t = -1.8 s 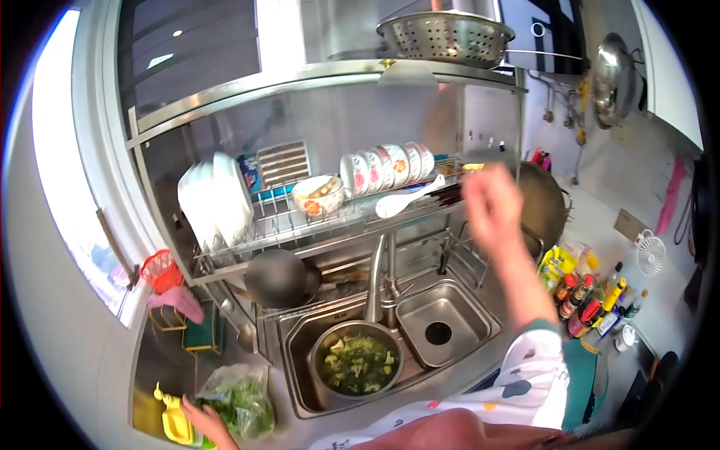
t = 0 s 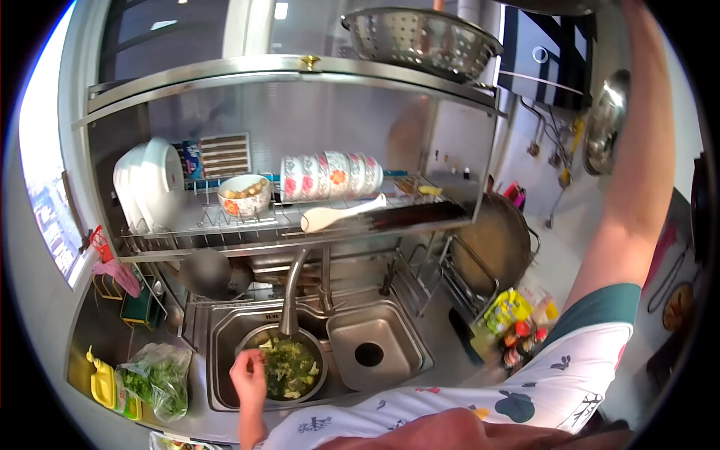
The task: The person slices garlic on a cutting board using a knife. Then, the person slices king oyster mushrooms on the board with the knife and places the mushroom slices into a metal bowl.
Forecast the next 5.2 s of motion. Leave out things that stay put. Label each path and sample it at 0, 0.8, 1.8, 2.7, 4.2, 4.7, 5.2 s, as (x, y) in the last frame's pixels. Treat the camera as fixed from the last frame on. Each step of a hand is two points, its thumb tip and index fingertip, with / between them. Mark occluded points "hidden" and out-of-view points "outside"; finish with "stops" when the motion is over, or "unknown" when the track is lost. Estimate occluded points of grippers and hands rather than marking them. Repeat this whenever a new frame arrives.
large stainless steel bowl: hidden (409, 371) (450, 373) stops
peeled garlic clove: hidden (430, 384) hidden hidden hidden (495, 423) (524, 424)
bunch of king oyster mushrooms: hidden (404, 356) (451, 365) stops

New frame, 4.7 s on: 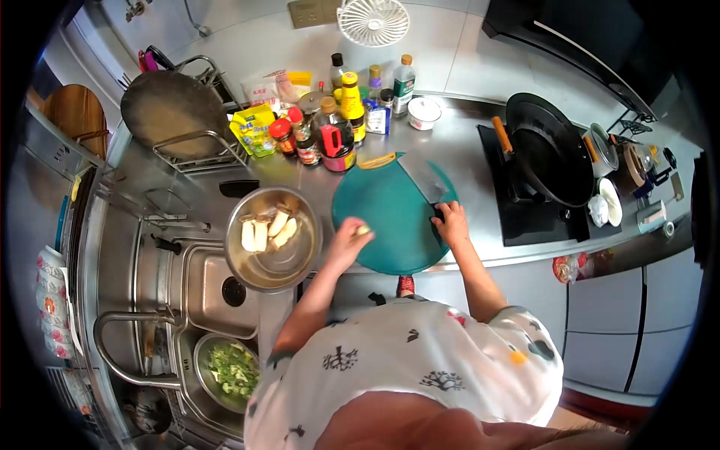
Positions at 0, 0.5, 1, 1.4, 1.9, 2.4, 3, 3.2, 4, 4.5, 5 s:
black-handled steel cleaver: (425, 186) (438, 202) (427, 196) (423, 193) (422, 190) (433, 187) (425, 189) (424, 191) (428, 188) (422, 191) (434, 192)
peeled garlic clove: (362, 231) (422, 174) (423, 162) (415, 158) (415, 159) (423, 166) (425, 164) (424, 164) (425, 167) (421, 169) (413, 171)
left hand: (369, 236)/(362, 225) (402, 190)/(398, 181) (404, 188)/(406, 185) (403, 188)/(406, 186) (405, 186)/(407, 185) (413, 189)/(413, 181) (410, 188)/(411, 187) (411, 188)/(413, 188) (410, 188)/(411, 186) (409, 189)/(410, 189) (402, 188)/(400, 180)
right hand: (434, 220)/(440, 206) (455, 226)/(456, 217) (448, 214)/(451, 213) (443, 211)/(447, 210) (441, 209)/(445, 208) (450, 208)/(455, 208) (443, 209)/(448, 208) (443, 211)/(448, 210) (447, 208)/(453, 207) (440, 210)/(446, 210) (449, 213)/(454, 212)

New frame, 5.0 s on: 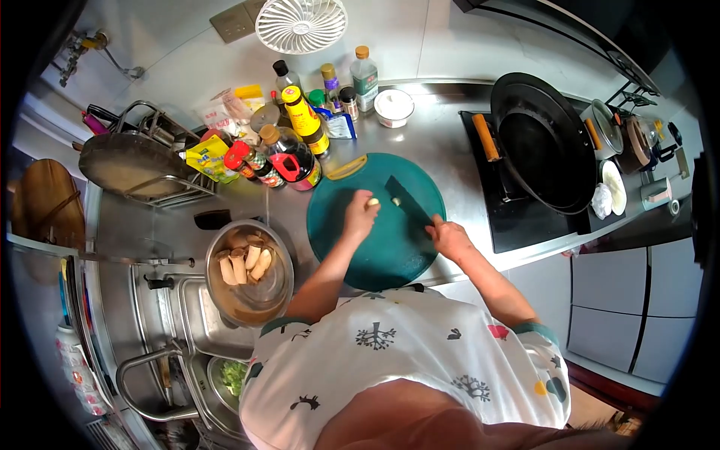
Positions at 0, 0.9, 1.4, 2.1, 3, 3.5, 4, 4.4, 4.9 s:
black-handled steel cleaver: (411, 204) (405, 215) (396, 213) (403, 204) (391, 211) (400, 207) (415, 204) (430, 216) (403, 226)
peeled garlic clove: (374, 202) (382, 203) (378, 202) (382, 205) (404, 200) (404, 200) (410, 193) stops
left hand: (374, 203)/(371, 194) (376, 205)/(375, 205) (374, 210)/(378, 207) (380, 212)/(380, 207) (377, 212)/(378, 210) (378, 208)/(379, 205) (365, 200)/(367, 193) (413, 215)/(404, 198) (414, 186)/(409, 177)
right hand: (428, 228)/(435, 225) (425, 240)/(431, 237) (415, 237)/(422, 234) (419, 232)/(426, 230) (410, 236)/(418, 235) (417, 235)/(422, 231) (434, 226)/(440, 223) (446, 235)/(448, 220) (425, 248)/(431, 230)

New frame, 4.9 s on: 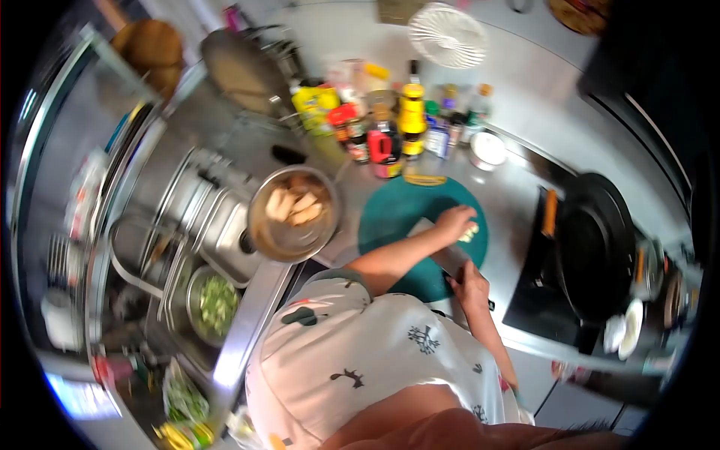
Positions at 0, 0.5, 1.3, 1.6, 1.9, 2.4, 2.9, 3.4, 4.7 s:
bunch of king oyster mushrooms: (292, 206) (294, 204) (303, 205) (289, 203) (288, 196) (297, 202) (257, 203) (200, 302) (198, 305)
left hand: (471, 224)/(471, 214) (297, 220)/(287, 208) (314, 220)/(308, 196) (296, 223)/(283, 206) (286, 206)/(275, 197) (281, 200)/(286, 193) (256, 217)/(262, 203) (191, 309)/(194, 297) (191, 308)/(195, 304)
right hand: (450, 281)/(464, 268) (451, 268)/(456, 259) (380, 270)/(383, 261) (379, 253)/(381, 245) (345, 242)/(344, 234) (300, 200)/(313, 193) (243, 221)/(246, 201) (188, 240)/(181, 235) (195, 234)/(191, 232)

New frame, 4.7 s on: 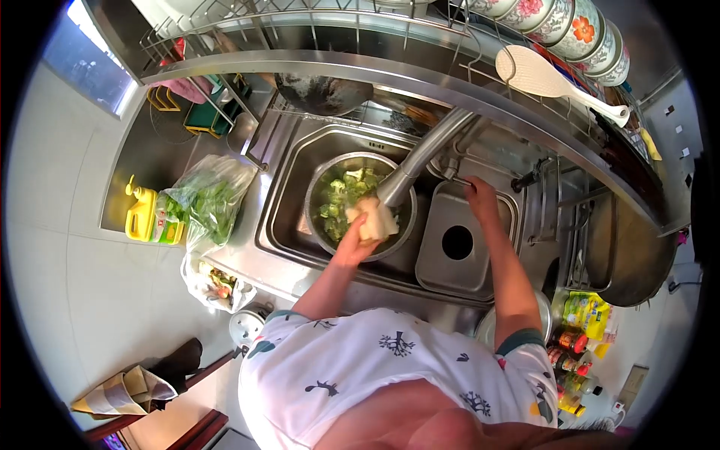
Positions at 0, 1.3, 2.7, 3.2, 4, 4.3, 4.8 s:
large stainless steel bowl: (512, 325) (512, 325) (512, 325) (512, 325) (428, 272) (375, 242) (376, 210)
black-handled steel cleaver: (472, 430) (472, 430) outside (467, 439) hidden hidden hidden
bunch of king oyster mushrooms: (372, 219) (523, 382) (496, 420) stops
metal faucet lever: (464, 180) hidden hidden hidden (471, 221) (463, 180) (462, 182)
left hand: (367, 217)/(369, 208) (509, 395)/(526, 381) (484, 412)/(503, 425) (480, 418)/(510, 421) (378, 273)/(382, 270) (326, 259)/(329, 242) (329, 219)/(332, 213)
right hand: (467, 188)/(466, 177) (502, 391)/(520, 388) outside outside (487, 262)/(495, 247) (457, 183)/(463, 179) (436, 193)/(438, 183)

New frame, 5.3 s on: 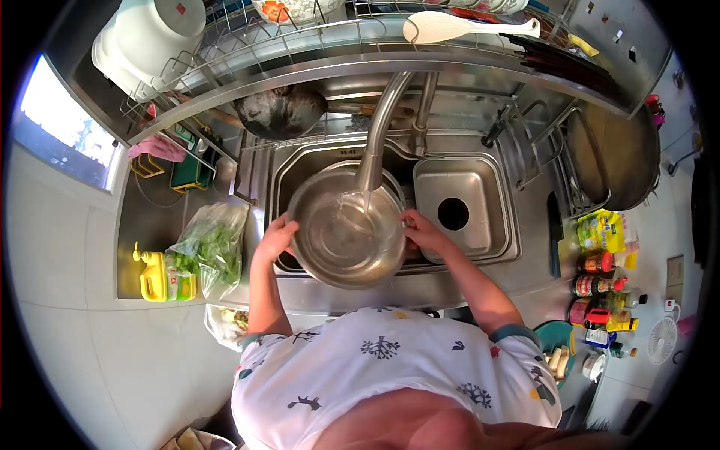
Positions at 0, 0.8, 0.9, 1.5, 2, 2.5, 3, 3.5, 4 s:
large stainless steel bowl: (348, 229) (339, 192) (338, 192) (392, 241) (522, 261) (547, 272) stops
black-handled steel cleaver: hidden hidden hidden (534, 404) (534, 404) (534, 397) (528, 403) (543, 379) (542, 376)
left hand: (298, 223)/(301, 217) (302, 223)/(292, 192) (301, 226)/(290, 190) (330, 260)/(338, 238) (486, 272)/(482, 252) (518, 349)/(523, 344) (532, 361)/(541, 363) stops
right hand: (403, 230)/(400, 221) (428, 173)/(434, 158) (441, 164)/(444, 153) (448, 168)/(456, 163) (529, 397)/(535, 396) (511, 418)/(521, 417) (507, 428)/(513, 425) (526, 405)/(528, 404) (527, 402)/(529, 403)

